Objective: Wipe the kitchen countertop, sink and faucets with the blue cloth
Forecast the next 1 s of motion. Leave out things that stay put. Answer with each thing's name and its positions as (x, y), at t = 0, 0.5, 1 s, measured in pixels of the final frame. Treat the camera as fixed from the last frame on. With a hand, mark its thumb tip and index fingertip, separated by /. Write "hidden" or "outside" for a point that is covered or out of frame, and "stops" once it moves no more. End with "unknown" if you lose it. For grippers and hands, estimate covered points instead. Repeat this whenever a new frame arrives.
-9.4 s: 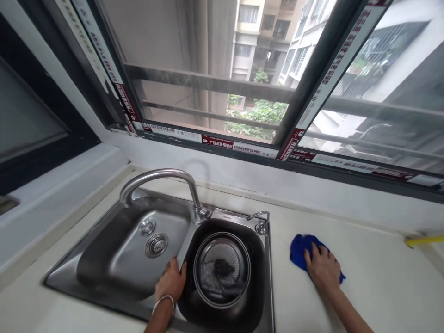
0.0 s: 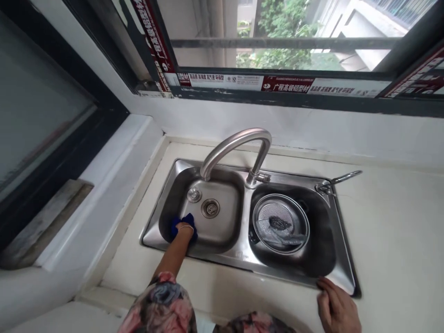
blue cloth: (184, 228) (224, 237) (243, 241)
left hand: (203, 230)/(197, 227) (222, 243)/(222, 238) (238, 244)/(236, 232)

